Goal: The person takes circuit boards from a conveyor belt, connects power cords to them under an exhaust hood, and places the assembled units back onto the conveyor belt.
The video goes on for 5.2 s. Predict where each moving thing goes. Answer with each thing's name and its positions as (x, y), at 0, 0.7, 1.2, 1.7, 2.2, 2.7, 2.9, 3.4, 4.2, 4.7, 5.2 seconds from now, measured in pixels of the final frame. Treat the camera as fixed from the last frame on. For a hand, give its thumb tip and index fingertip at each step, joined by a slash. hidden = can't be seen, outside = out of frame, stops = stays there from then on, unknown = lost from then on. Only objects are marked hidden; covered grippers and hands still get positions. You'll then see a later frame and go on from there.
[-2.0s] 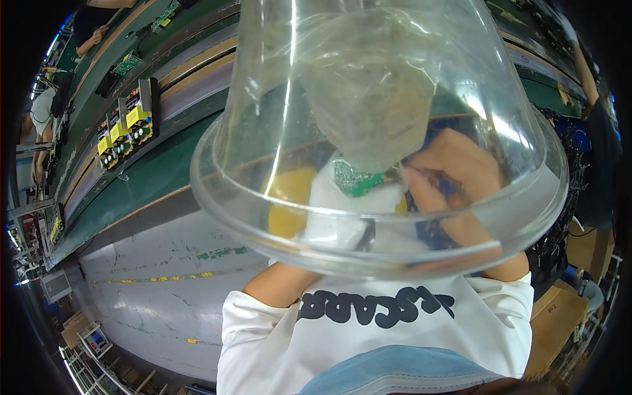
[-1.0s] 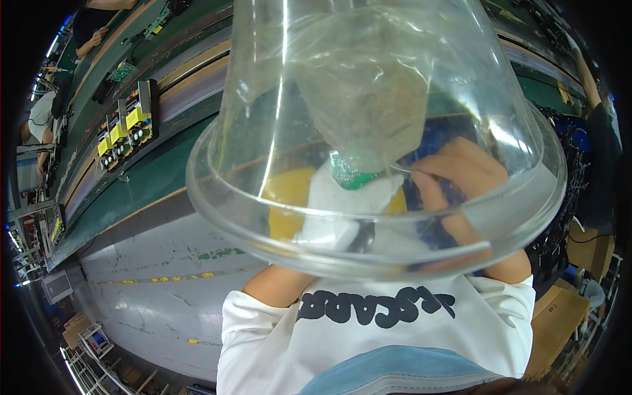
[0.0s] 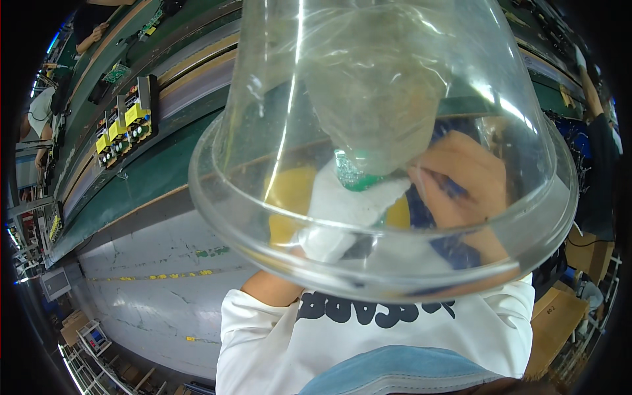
green circuit board with black cord attached: (357, 171) (317, 201) (68, 115) (119, 33) outside stops
circuit board with yellow transformer: (137, 112) (137, 112) (137, 112) (137, 112) (137, 112) (141, 118) (239, 208) (375, 215) (364, 192) (345, 200) (342, 205)
left hand: (405, 179)/(389, 163) (352, 204)/(339, 192) unknown
right hand: (429, 169)/(427, 159) (402, 199)/(395, 187) (376, 244)/(377, 241) (382, 227)/(381, 224) (381, 226)/(379, 224) (374, 232)/(373, 233) (372, 238)/(365, 235) (387, 218)/(381, 173) (378, 223)/(371, 182) (398, 226)/(394, 190) (515, 127)/(525, 135)

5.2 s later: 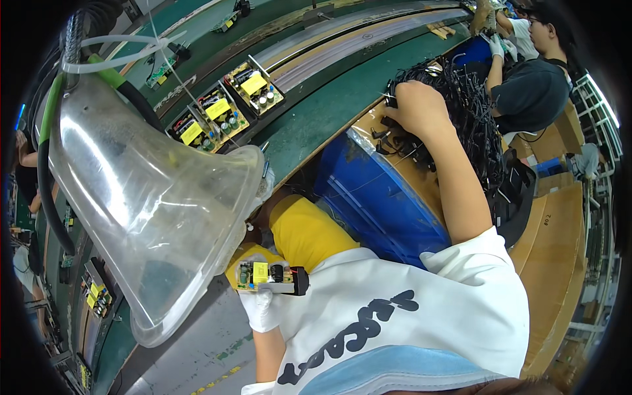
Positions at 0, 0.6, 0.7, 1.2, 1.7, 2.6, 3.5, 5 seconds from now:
circuit board with yellow transformer: (269, 276) (276, 272) (279, 276) (291, 290) (313, 278) hidden (281, 261) (271, 273)
black power cord: (395, 99) (428, 58) (419, 86) (324, 271) (321, 251) hidden (313, 272) (297, 247)
thin solder wire: hidden (428, 133) (423, 146) hidden hidden hidden hidden hidden
left hand: (267, 294)/(251, 256) (272, 288)/(265, 251) (275, 291)/(272, 251) (305, 314)/(294, 257) (336, 298)/(310, 256) unknown
right hand: (390, 108)/(406, 106) (428, 73)/(434, 79) (420, 110)/(428, 111) (338, 275)/(338, 267) (303, 240)/(303, 246) (313, 268)/(312, 259) (305, 260)/(313, 270) (300, 248)/(302, 253)

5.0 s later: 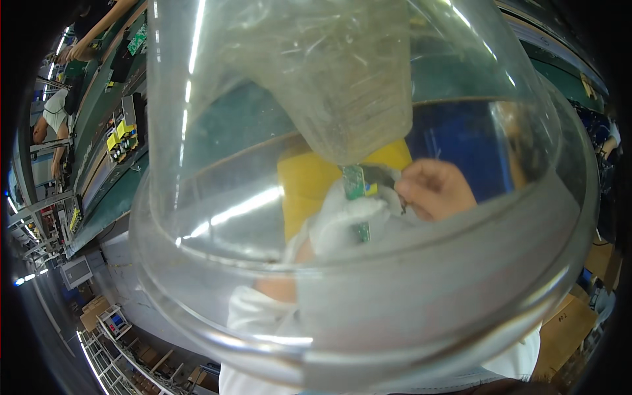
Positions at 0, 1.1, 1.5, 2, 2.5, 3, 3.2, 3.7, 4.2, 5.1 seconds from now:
circuit board with yellow transformer: (358, 193) (360, 167) (363, 166) (362, 162) (364, 157) (366, 159) (367, 158) (368, 159) (345, 173) hidden
black power cord: (395, 180) hidden hidden hidden hidden hidden hidden hidden hidden (201, 180)
thin solder wire: hidden (404, 157) (402, 148) (412, 151) (408, 147) (406, 148) (406, 148) (435, 171) hidden hidden
left hand: (377, 206)/(387, 174) (393, 171)/(388, 164) (391, 174)/(386, 162) (400, 167)/(393, 153) (401, 165)/(391, 148) (403, 165)/(391, 146) (403, 164)/(391, 145) (413, 164)/(397, 140) (370, 191)/(368, 182) (184, 260)/(168, 178)
right hand: (400, 183)/(395, 189) (419, 161)/(428, 158) (418, 160)/(423, 150) (439, 174)/(439, 157) (436, 179)/(427, 152) (426, 182)/(425, 150) (432, 158)/(425, 147) (454, 185)/(456, 175) (429, 182)/(424, 169) (392, 191)/(395, 188)

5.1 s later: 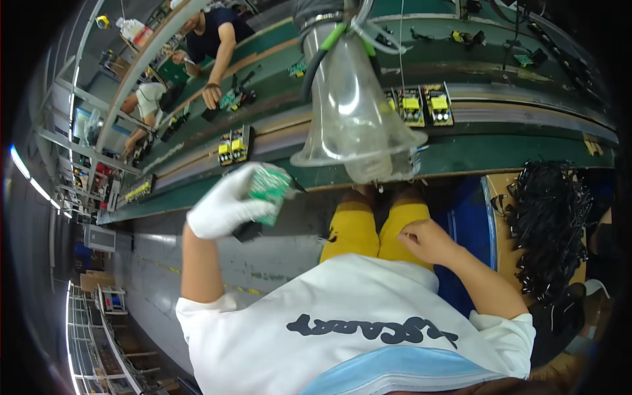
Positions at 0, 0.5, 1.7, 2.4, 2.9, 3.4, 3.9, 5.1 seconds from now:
circuit board with yellow transformer: (268, 193) (260, 35) (264, 75) stops
circuit board with yellow transformer: (240, 145) hidden hidden (253, 149) (389, 236) (382, 231) (385, 239) (391, 229)
black power cord: (295, 184) hidden hidden (277, 57) stops
left hand: (277, 209)/(282, 175) (260, 50)/(256, 41) (267, 135)/(248, 124) (269, 146)/(249, 142) (391, 251)/(385, 230) (379, 243)/(374, 221) (388, 251)/(383, 230) (386, 237)/(383, 214)
right hand: (403, 239)/(407, 239) (412, 232)/(414, 232) (404, 237)/(405, 234) (410, 241)/(411, 239) (394, 247)/(398, 223) (387, 249)/(391, 220) (392, 256)/(396, 230) (400, 262)/(411, 237)

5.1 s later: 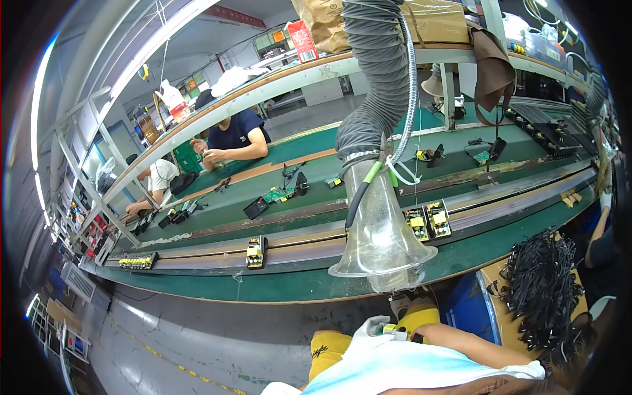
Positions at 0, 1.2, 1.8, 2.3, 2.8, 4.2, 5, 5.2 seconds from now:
circuit board with yellow transformer: (397, 331) (391, 338) (392, 340) (399, 346) (396, 347) (390, 328) stops
black power cord: hidden (539, 261) (561, 232) (439, 357) (412, 343) (407, 334) stops
left hand: (392, 338)/(387, 319) (381, 324)/(389, 318) (385, 334)/(389, 325) (397, 360)/(410, 330) (392, 361)/(405, 332) (398, 346)/(388, 314) stops
right hand: (408, 357)/(415, 335) (533, 277)/(541, 266) (540, 249)/(538, 254) (419, 351)/(434, 353) (415, 346)/(410, 350) (415, 340)/(417, 331) stops

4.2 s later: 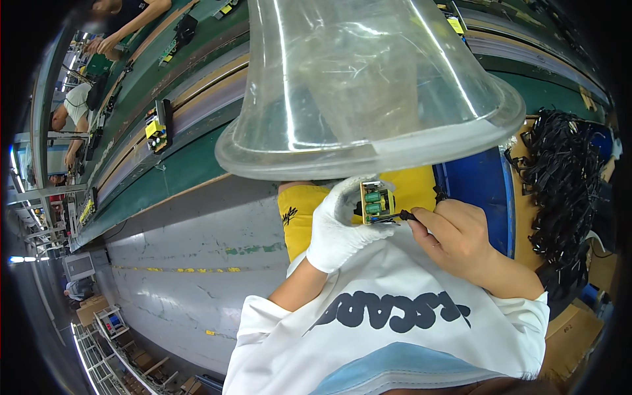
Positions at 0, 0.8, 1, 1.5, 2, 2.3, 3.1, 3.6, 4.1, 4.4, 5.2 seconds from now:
circuit board with yellow transformer: (376, 201) (377, 206) (377, 205) (371, 204) (370, 231) (369, 233) (381, 208) (377, 190) stops
left hand: (392, 232)/(372, 177) (394, 229)/(370, 175) (391, 228)/(367, 175) (385, 224)/(368, 178) (382, 229)/(395, 201) (382, 233)/(397, 209) (407, 190)/(395, 162) (393, 186)/(383, 165) (392, 184)/(383, 165) (391, 187)/(385, 170) (394, 184)/(385, 160)
right hand: (417, 225)/(421, 214) (413, 229)/(416, 221) (414, 226)/(418, 219) (416, 224)/(420, 217) (405, 229)/(405, 224) (404, 231)/(405, 225) (438, 186)/(437, 179) (424, 174)/(428, 169) (415, 168)/(421, 163) (423, 170)/(427, 164) (429, 171)/(429, 163)

